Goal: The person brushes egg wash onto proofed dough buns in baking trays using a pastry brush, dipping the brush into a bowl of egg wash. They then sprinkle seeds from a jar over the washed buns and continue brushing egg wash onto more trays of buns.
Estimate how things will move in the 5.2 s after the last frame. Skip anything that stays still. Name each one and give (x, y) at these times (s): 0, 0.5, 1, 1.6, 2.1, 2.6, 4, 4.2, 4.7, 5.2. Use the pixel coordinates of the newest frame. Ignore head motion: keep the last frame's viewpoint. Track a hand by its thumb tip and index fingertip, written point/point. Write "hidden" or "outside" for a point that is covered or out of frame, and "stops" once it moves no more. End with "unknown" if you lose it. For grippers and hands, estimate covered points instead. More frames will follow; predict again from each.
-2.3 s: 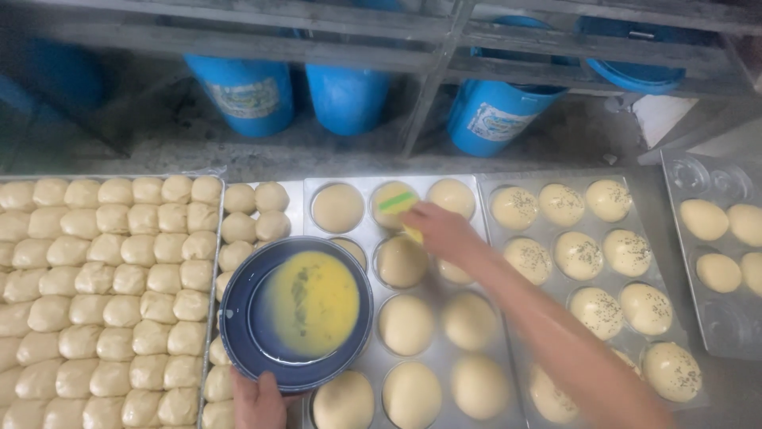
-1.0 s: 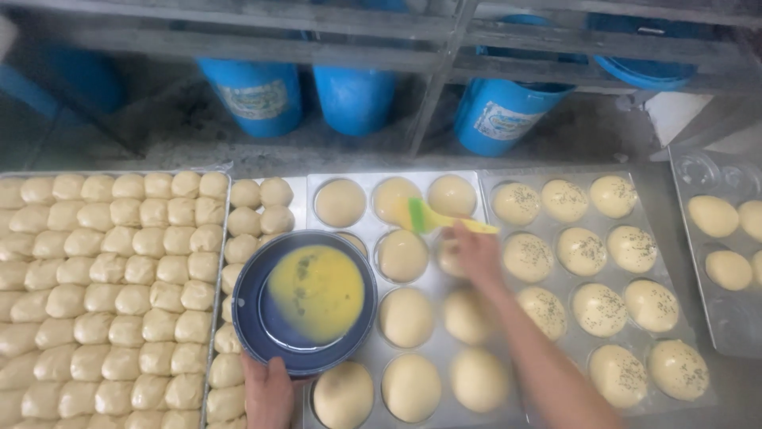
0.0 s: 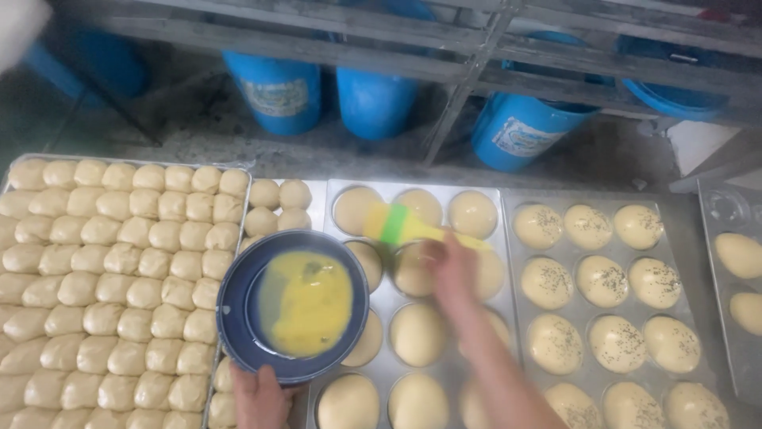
dark blue bowl: (293, 306) (268, 321) (271, 325) (283, 309) (288, 325) (308, 328) (263, 352) (269, 348) (264, 351) (274, 363)
yellow and green pastry brush: (417, 230) (426, 198) (370, 241) (393, 232) (426, 221) (380, 313) (386, 326) (377, 283) (383, 338) (438, 302)
left hand: (273, 369)/(248, 340) (245, 388)/(219, 359) (247, 392)/(222, 363) (258, 375)/(228, 344) (265, 386)/(241, 361) (283, 389)/(269, 362) (242, 422)/(224, 398) (247, 419)/(225, 392) (243, 424)/(221, 397) outside/(236, 400)
right hand: (444, 239)/(431, 234) (436, 201)/(430, 195) (395, 245)/(366, 248) (402, 260)/(393, 233) (444, 225)/(437, 218) (403, 319)/(403, 303) (409, 338)/(382, 335) (401, 307)/(379, 287) (396, 358)/(388, 336) (469, 309)/(454, 299)

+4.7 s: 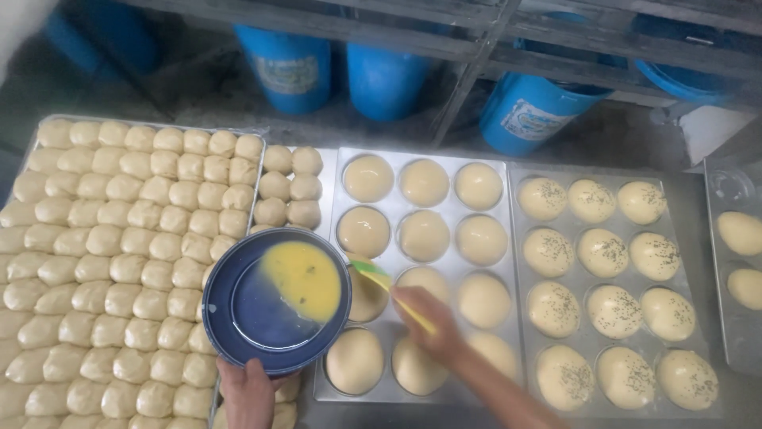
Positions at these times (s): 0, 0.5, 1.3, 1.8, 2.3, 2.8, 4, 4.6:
dark blue bowl: (277, 300) (287, 309) (319, 299) (310, 299) (297, 323) (309, 341) (304, 354) (251, 365)
yellow and green pastry brush: (388, 290) (442, 259) (462, 242) (461, 298) (461, 308) (463, 350) (426, 344) (392, 318)
left hand: (257, 361)/(238, 339) (267, 365)/(252, 340) (294, 354)/(284, 334) (286, 358)/(284, 332) (273, 385)/(264, 360) (288, 402)/(278, 375) (271, 426)/(264, 396) outside/(214, 399)
right hand: (400, 308)/(394, 288) (471, 265)/(457, 257) (491, 255)/(474, 255) (487, 314)/(479, 307) (483, 341)/(466, 310) (489, 373)/(463, 356) (457, 354)/(443, 351) (427, 333)/(411, 327)

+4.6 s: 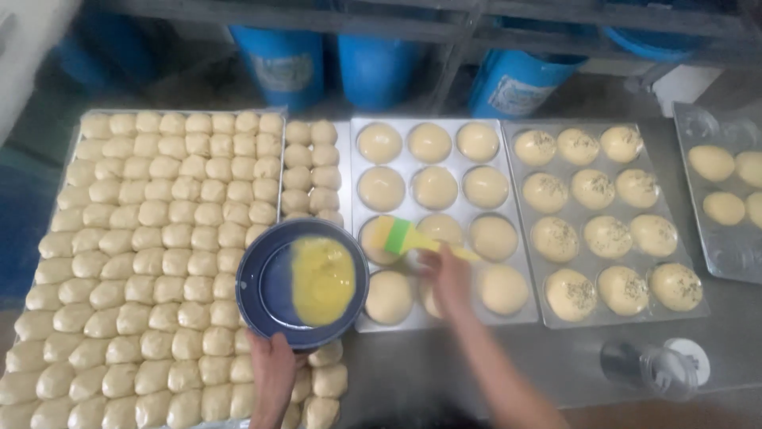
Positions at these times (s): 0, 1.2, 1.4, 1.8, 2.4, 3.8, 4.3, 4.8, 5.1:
dark blue bowl: (302, 282) (277, 271) (277, 269) (284, 277) (312, 286) (284, 282) (291, 279) (305, 279) (333, 282)
yellow and green pastry brush: (417, 241) (392, 219) (411, 246) (405, 247) (383, 275) (409, 305) (404, 347) (459, 303) (433, 302)
left hand: (281, 335)/(273, 313) (256, 328)/(245, 307) (256, 327)/(247, 307) (262, 330)/(256, 309) (279, 333)/(277, 313) (260, 333)/(251, 306) (266, 332)/(261, 304) (282, 333)/(288, 314) (316, 337)/(319, 311)
right hand: (450, 248)/(434, 247) (421, 247)/(393, 227) (429, 278)/(411, 252) (423, 254)/(417, 246) (409, 271)/(401, 274) (427, 340)/(409, 319) (422, 364)/(417, 348) (481, 312)/(467, 307) (457, 305)/(443, 300)

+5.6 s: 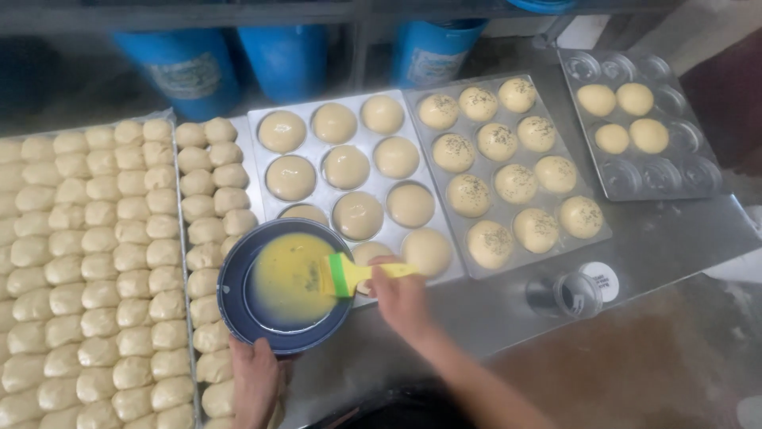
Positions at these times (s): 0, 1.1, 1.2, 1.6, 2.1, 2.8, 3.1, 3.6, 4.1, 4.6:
dark blue bowl: (287, 285) (236, 272) (238, 271) (243, 271) (256, 264) (275, 259) (295, 262) (330, 256) (317, 250) (319, 250)
yellow and green pastry brush: (362, 273) (406, 262) (378, 260) (386, 308) (403, 294) (440, 274) (439, 260) (437, 255) (473, 259) (435, 245)
left hand: (260, 339)/(256, 320) (218, 328)/(210, 310) (220, 325)/(211, 311) (223, 326)/(214, 312) (234, 319)/(231, 302) (251, 312)/(249, 293) (270, 313)/(267, 295) (303, 305)/(295, 280) (296, 296)/(291, 276) (297, 295)/(293, 279)
right hand: (379, 269)/(372, 266) (428, 274)/(420, 259) (403, 281)/(388, 260) (405, 330)/(387, 318) (416, 322)/(410, 301) (461, 279)/(452, 273) (473, 263)/(459, 257) (470, 258)/(454, 259) (503, 264)/(494, 263) (451, 266)/(437, 255)

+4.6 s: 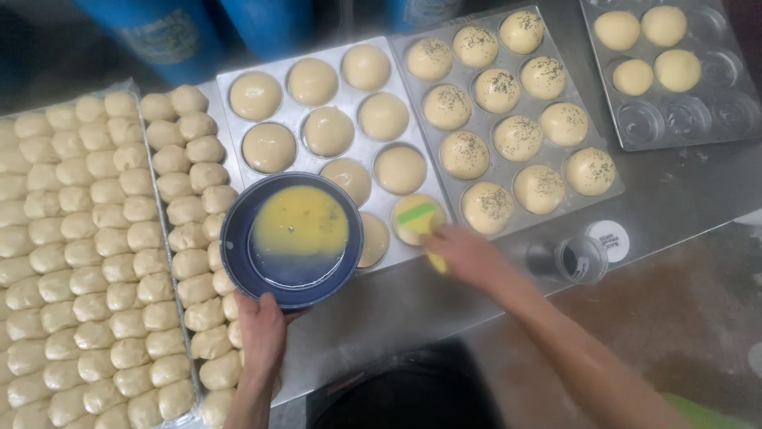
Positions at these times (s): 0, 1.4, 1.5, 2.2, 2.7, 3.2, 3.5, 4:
dark blue bowl: (292, 241) (370, 306) (372, 306) (352, 277) (345, 244) (324, 242) (321, 249) (327, 266)
yellow and green pastry brush: (423, 229) (477, 247) (503, 254) (426, 271) (464, 181) (465, 150) (412, 177) (434, 170)
left hand: (268, 290)/(266, 272) (326, 341)/(326, 318) (328, 341)/(327, 319) (308, 320)/(304, 298) (322, 290)/(311, 270) (316, 296)/(301, 277) (310, 306)/(291, 283) (308, 319)/(296, 299)
right hand: (440, 251)/(425, 239) (504, 256)/(493, 250) (525, 263)/(515, 254) (450, 279)/(442, 274) (496, 184)/(481, 185) (488, 152)/(478, 149) (439, 193)/(416, 183) (449, 192)/(436, 173)

